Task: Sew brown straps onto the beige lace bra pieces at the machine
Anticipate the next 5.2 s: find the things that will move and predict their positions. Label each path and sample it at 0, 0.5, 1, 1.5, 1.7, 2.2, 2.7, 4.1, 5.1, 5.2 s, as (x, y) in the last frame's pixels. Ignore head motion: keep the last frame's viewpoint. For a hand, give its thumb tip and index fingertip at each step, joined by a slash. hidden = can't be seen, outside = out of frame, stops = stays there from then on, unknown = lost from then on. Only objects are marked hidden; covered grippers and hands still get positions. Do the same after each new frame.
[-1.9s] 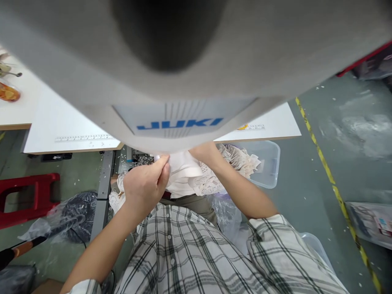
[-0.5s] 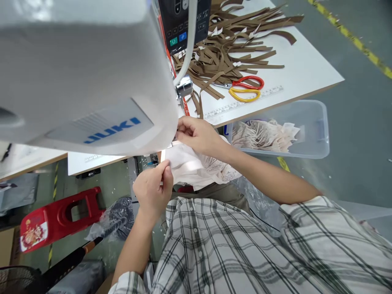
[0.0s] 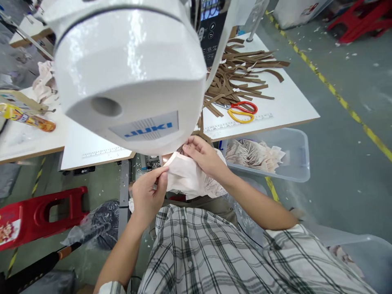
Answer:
beige lace bra piece: (183, 173) (184, 183) (182, 192) (181, 200) (181, 200) (181, 201) (178, 202) (182, 194) (203, 222) (196, 228)
brown strap: hidden (198, 172) (204, 192) (202, 193) (202, 194) (202, 194) (201, 196) hidden (191, 175) (181, 173)
left hand: (163, 174)/(168, 169) (184, 196)/(179, 184) (178, 199)/(179, 196) (180, 212)/(179, 215) (178, 214)/(178, 218) (178, 215)/(178, 219) (176, 216)/(174, 219) (171, 204)/(173, 203) (196, 211)/(201, 213) (181, 202)/(186, 204)
right hand: (182, 146)/(183, 146) (189, 195)/(189, 195) (192, 215)/(188, 222) (191, 221)/(188, 227) (191, 222)/(189, 229) (190, 223)/(190, 228) (188, 225)/(189, 228) unknown

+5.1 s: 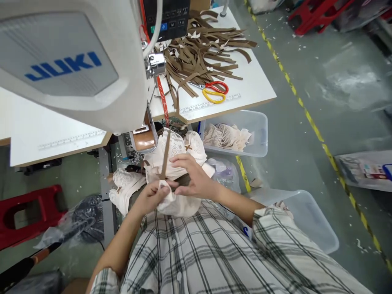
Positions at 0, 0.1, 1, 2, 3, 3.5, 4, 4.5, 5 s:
beige lace bra piece: (176, 198) (171, 205) (161, 175) (145, 177) (138, 180) (135, 182) (138, 174) (135, 174) (142, 171)
brown strap: (165, 157) (155, 155) (83, 185) hidden (150, 163) (143, 162) (147, 159) (149, 159) (153, 159)
left hand: (171, 190)/(176, 191) (156, 183)/(162, 185) (35, 173)/(47, 183) (141, 176)/(155, 172) (135, 177)/(140, 176) (143, 175)/(147, 171) (150, 181)/(152, 183) (146, 179)/(147, 177) (153, 179)/(156, 178)
right hand: (169, 196)/(164, 174) (170, 197)/(167, 182) (185, 165)/(186, 158) (148, 170)/(150, 168) (164, 169)/(161, 170) (149, 174)/(145, 175) (156, 179)/(156, 182) (156, 175)/(154, 178) (163, 177)/(162, 173)

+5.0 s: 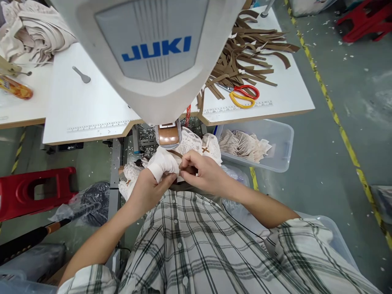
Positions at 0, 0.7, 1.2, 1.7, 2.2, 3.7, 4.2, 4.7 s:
beige lace bra piece: (164, 164) (166, 166) (169, 164) (154, 147) (160, 145) (161, 147) (167, 149) (168, 144)
brown strap: (176, 154) hidden hidden hidden (176, 130) (175, 139) (175, 139) (179, 135)
left hand: (175, 174)/(177, 174) (177, 162)/(175, 163) (153, 168)/(158, 157) (165, 164)/(167, 144) (165, 160)/(170, 138) (173, 152)/(166, 135) (176, 151)/(166, 135) (179, 151)/(168, 130)
right hand: (183, 173)/(183, 169) (180, 165)/(180, 168) (185, 163)/(182, 164) (176, 137)/(188, 137) (174, 133)/(170, 132) unknown

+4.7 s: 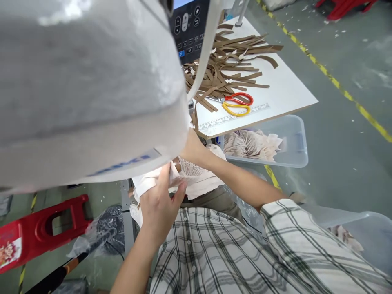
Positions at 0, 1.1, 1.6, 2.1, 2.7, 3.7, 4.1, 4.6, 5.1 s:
beige lace bra piece: (168, 176) (179, 194) (181, 191) (172, 193) (180, 185) (171, 196) (167, 200) (166, 199) (172, 199)
brown strap: (178, 165) (195, 171) hidden hidden hidden hidden hidden hidden hidden
red and yellow scissors: (235, 103) (235, 103) (235, 103) (235, 103) (235, 103) (196, 200) (201, 203) (191, 201) (231, 139)
left hand: (181, 182)/(166, 162) (213, 223)/(193, 194) (180, 195)/(182, 207) (172, 196)/(178, 204) (169, 190)/(171, 199) (167, 196)/(171, 204) (154, 194)/(161, 198) (158, 195)/(163, 205) (157, 195)/(164, 200)

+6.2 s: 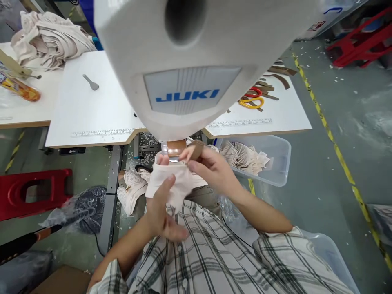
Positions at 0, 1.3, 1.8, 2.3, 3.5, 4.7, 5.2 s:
beige lace bra piece: (171, 181) (168, 160) (173, 160) (175, 162) (178, 159) (193, 181) (202, 216)
brown strap: (196, 150) (185, 149) (185, 145) (184, 146) hidden (175, 173) (190, 182)
left hand: (192, 216)/(177, 170) (179, 173)/(174, 148) (178, 172)/(171, 147) (179, 170)/(172, 147) (189, 181)/(171, 149) (185, 190)/(188, 202) unknown

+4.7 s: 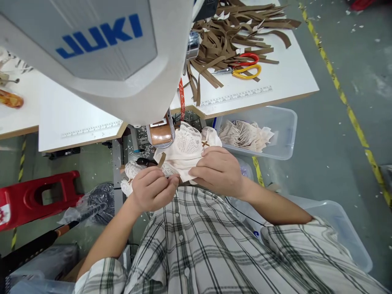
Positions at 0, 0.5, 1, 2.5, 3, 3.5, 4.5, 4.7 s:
beige lace bra piece: (181, 166) (189, 200) (223, 140) (260, 236) (202, 189) (183, 168) (186, 171) (187, 173)
brown strap: (162, 160) (175, 167) (324, 102) (193, 151) (197, 172) (250, 145) hidden hidden
right hand: (189, 174)/(190, 180) (190, 171)/(181, 175) (314, 112)/(307, 114) unknown

